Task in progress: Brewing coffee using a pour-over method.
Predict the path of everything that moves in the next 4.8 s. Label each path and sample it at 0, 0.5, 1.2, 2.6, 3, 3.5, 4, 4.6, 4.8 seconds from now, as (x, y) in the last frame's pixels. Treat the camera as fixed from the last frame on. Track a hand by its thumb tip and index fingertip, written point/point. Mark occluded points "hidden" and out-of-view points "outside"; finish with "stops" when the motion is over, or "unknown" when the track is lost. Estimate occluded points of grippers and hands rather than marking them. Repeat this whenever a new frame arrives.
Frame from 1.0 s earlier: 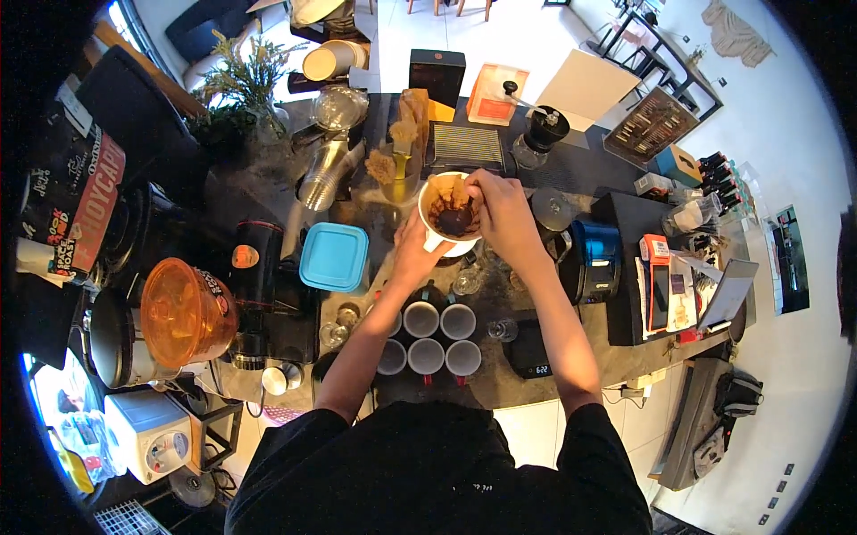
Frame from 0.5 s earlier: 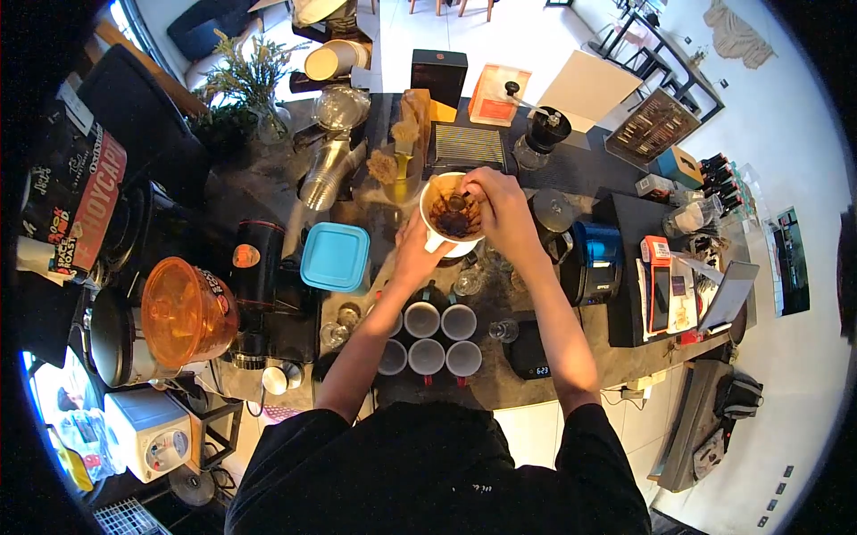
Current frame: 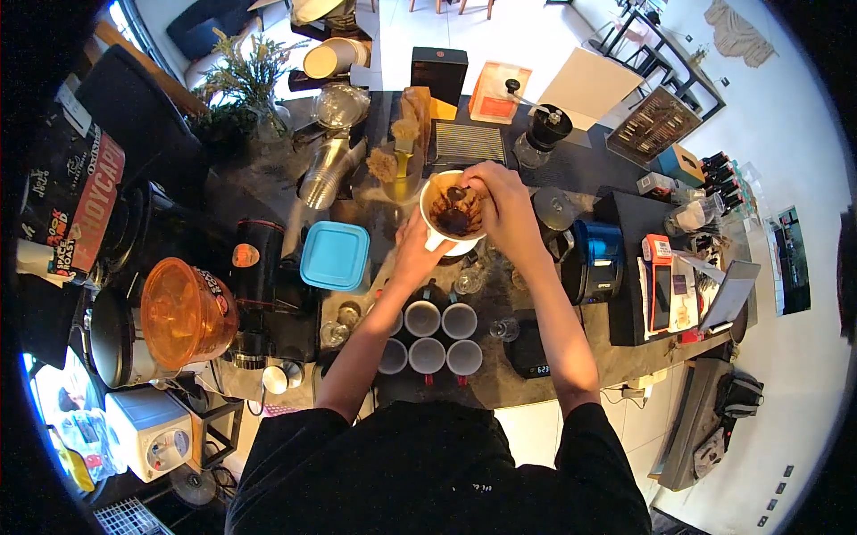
small metal spoon: (458, 195) (458, 199) (453, 199) (456, 202) (456, 207) (457, 211) stops
right hand: (476, 182)/(471, 182) (469, 184)/(468, 182) (462, 181)/(462, 181) (477, 190)/(473, 187) (480, 207)/(468, 201) (480, 211)/(469, 204) stops

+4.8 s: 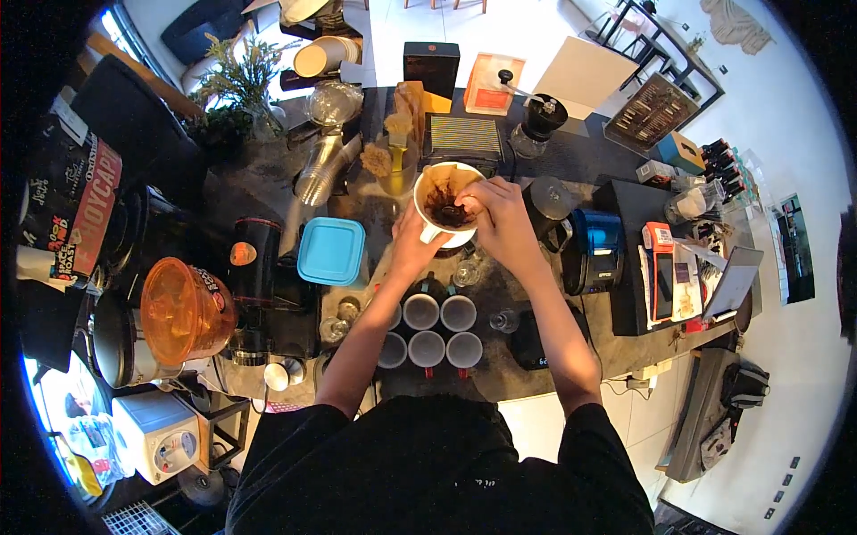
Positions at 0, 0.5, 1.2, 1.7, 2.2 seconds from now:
small metal spoon: (457, 206) (473, 203) (538, 233) hidden hidden
left hand: (450, 230)/(433, 202) (448, 230)/(430, 199) (446, 233)/(430, 196) (434, 251)/(409, 212) (361, 283)/(331, 254)
right hand: (477, 205)/(466, 199) (487, 198)/(489, 192) (543, 227)/(550, 228) (568, 307)/(564, 314) (546, 326)/(543, 331)

